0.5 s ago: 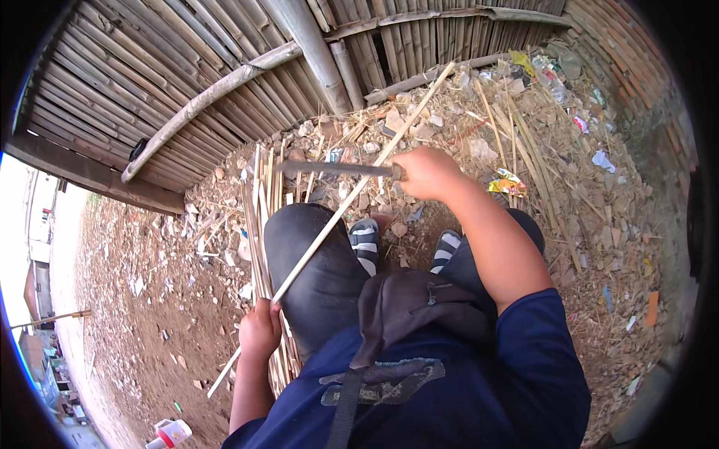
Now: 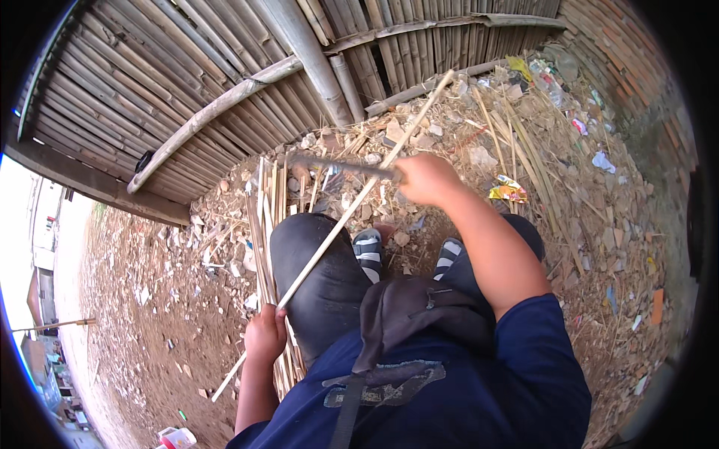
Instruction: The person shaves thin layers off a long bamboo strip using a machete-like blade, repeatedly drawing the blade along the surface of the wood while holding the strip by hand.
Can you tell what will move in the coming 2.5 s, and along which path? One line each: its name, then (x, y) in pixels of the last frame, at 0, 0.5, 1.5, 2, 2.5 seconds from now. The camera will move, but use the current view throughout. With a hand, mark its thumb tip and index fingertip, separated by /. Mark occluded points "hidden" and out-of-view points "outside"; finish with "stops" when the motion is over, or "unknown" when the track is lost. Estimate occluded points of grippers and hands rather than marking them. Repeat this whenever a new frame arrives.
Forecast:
long bamboo strip: (338, 227) (336, 226) (334, 216) (332, 212) (329, 220)
machete blade: (346, 167) (336, 182) (335, 181) (348, 148) (329, 182)
right hand: (405, 187)/(403, 178) (403, 191)/(398, 181) (403, 184)/(397, 181) (405, 174)/(405, 168) (396, 196)/(391, 191)

